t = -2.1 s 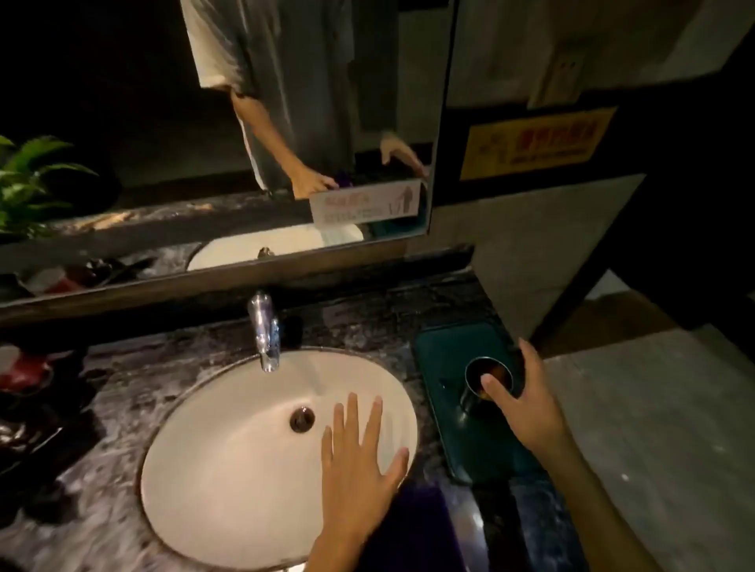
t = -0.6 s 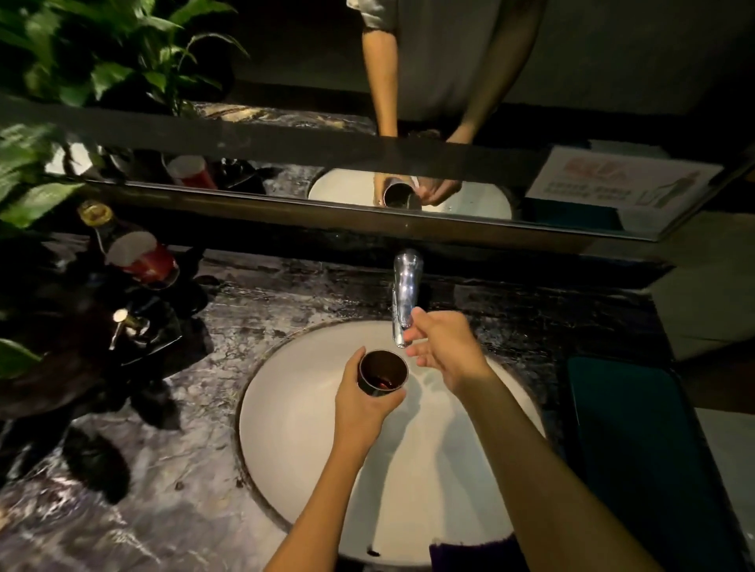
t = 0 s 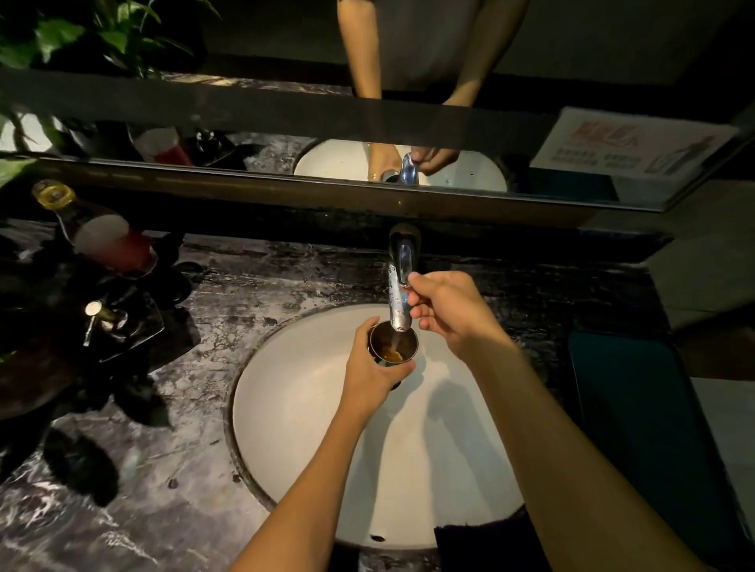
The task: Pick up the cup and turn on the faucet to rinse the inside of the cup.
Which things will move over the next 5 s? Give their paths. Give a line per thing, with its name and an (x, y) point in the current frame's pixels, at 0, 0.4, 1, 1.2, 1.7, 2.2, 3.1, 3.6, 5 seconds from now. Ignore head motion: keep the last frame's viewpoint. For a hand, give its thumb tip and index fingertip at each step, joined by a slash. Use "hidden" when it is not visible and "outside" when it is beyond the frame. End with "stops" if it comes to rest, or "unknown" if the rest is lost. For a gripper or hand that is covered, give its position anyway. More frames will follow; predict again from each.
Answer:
dark green metal cup: (393, 344) (386, 339) (385, 341) (387, 345) (385, 343) (400, 363) (400, 350) (390, 347) (397, 355)
left hand: (415, 367)/(384, 324) (409, 361)/(383, 323) (407, 362)/(381, 324) (409, 368)/(385, 327) (407, 368)/(383, 328) (401, 335)/(399, 338) (392, 327)/(394, 331) (372, 333)/(390, 343) (395, 331)/(413, 339)
right hand: (413, 277)/(402, 293) (439, 296)/(429, 304) (442, 350)/(431, 350) (441, 352)/(432, 351) (442, 353)/(431, 352) (411, 343)/(402, 338) (418, 322)/(402, 331) (403, 328)/(403, 319) (415, 332)/(402, 338)

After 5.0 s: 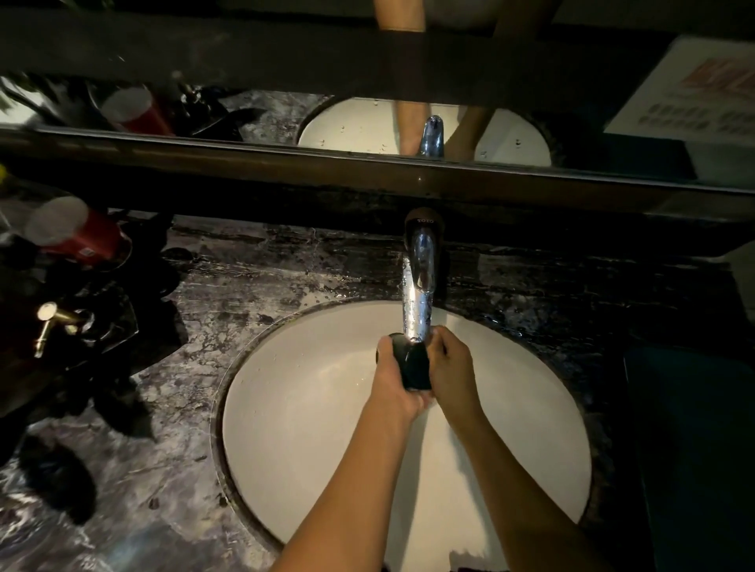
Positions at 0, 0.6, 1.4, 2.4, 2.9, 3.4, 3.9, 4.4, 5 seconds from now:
dark green metal cup: (410, 362) (408, 362) (398, 359) (412, 350) (402, 348) (405, 360) (404, 355) (399, 343) (405, 367)
left hand: (409, 333)/(430, 343) (385, 323)/(416, 335) (371, 333)/(399, 351) (434, 373)/(403, 330) (431, 373)/(403, 328) (427, 360)/(404, 334) (381, 337)/(412, 353) (382, 337)/(415, 345) (409, 334)/(426, 352)
right hand: (432, 336)/(417, 342) (431, 330)/(418, 348) (416, 334)/(409, 336) (467, 379)/(449, 361) (460, 363)/(445, 349) (437, 355)/(421, 346) (417, 336)/(410, 350) (410, 344)/(412, 332) (395, 366)/(393, 336)

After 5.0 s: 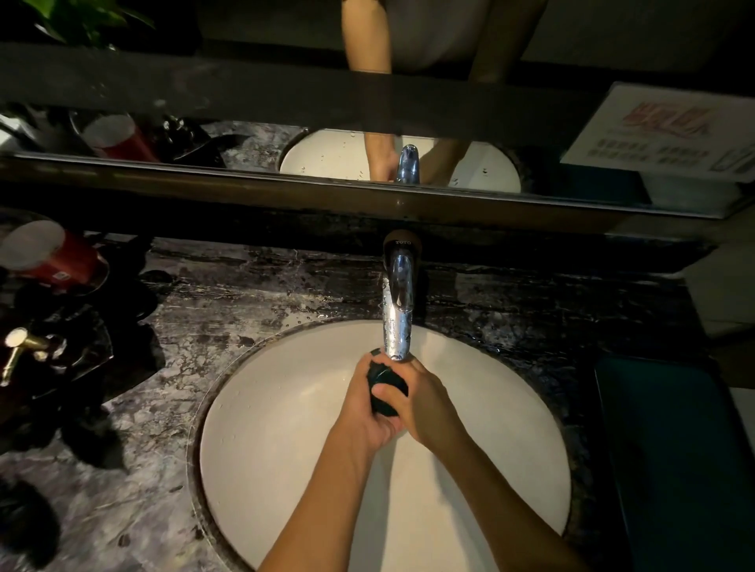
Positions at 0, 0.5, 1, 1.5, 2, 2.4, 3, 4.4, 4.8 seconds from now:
dark green metal cup: (387, 386) (378, 388) (392, 370) (397, 391) (394, 388) (381, 372) (391, 384) (395, 371) (391, 371)
left hand: (390, 353)/(407, 370) (373, 354)/(400, 359) (373, 336)/(396, 359) (420, 372)/(391, 356) (386, 344)/(397, 371) (374, 341)/(395, 364) (408, 366)/(386, 349) (420, 401)/(394, 349) (416, 400)/(389, 348)
right hand: (377, 385)/(375, 355) (374, 373)/(369, 362) (408, 351)/(392, 362) (415, 370)/(405, 380) (411, 341)/(390, 366) (386, 362)/(384, 356) (420, 373)/(403, 367) (426, 389)/(426, 378) (448, 360)/(436, 352)

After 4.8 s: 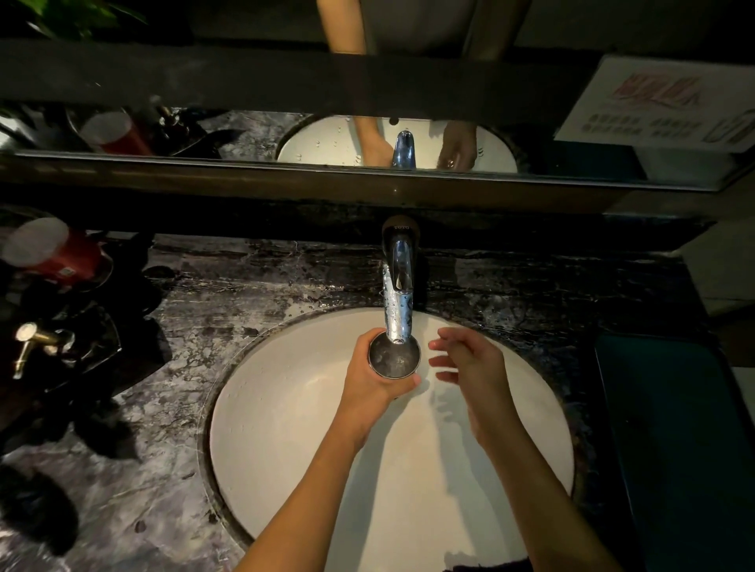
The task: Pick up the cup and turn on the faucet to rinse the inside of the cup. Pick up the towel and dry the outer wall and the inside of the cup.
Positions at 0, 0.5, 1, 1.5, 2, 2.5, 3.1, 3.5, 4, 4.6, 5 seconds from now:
dark green metal cup: (394, 356) (392, 356) (393, 352) (387, 365) (391, 447) (413, 524) (419, 530) (430, 511) (446, 497) (425, 473) (415, 478)
purple towel: (493, 568) (493, 568) (493, 568) (493, 568) (493, 568) (493, 568) (518, 561) (557, 526) (555, 511) (534, 487) (511, 431)
left hand: (419, 384)/(391, 334) (417, 383)/(388, 334) (416, 380)/(389, 333) (415, 396)/(382, 346) (426, 486)/(386, 422) (458, 559)/(401, 486) (455, 536)/(405, 488) (444, 490)/(410, 475) (450, 464)/(436, 477) (416, 441)/(452, 457) (397, 443)/(429, 449)
right hand: (449, 343)/(437, 335) (408, 274)/(410, 306) (409, 277)/(407, 307) (412, 309)/(412, 333) (463, 506)/(461, 466) outside outside outside outside/(616, 559) outside/(582, 523) (708, 557)/(595, 490)

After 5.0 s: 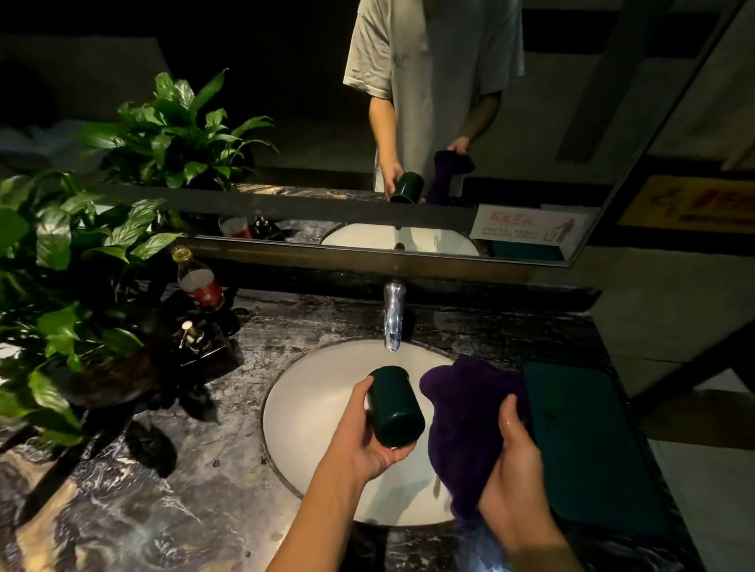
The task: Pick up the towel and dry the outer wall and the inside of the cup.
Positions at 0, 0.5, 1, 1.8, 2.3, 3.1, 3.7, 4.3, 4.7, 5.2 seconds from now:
dark green metal cup: (394, 406) (376, 372) (401, 363) (379, 327) (407, 360) (424, 375) (432, 394) (429, 383) hidden hidden
purple towel: (470, 425) (406, 364) (433, 360) (411, 348) (441, 373) (422, 425) (411, 420) (400, 416) hidden hidden
left hand: (384, 376)/(404, 398) (390, 326)/(403, 339) (419, 315)/(417, 323) (394, 310)/(406, 320) (390, 311)/(407, 334) (383, 358)/(401, 355) unknown
right hand: (509, 395)/(472, 381) (387, 400)/(384, 342) (440, 317)/(414, 317) (397, 347)/(401, 297) (449, 320)/(424, 312) (424, 364)/(405, 343) (431, 349)/(430, 362) (454, 292)/(438, 353) unknown

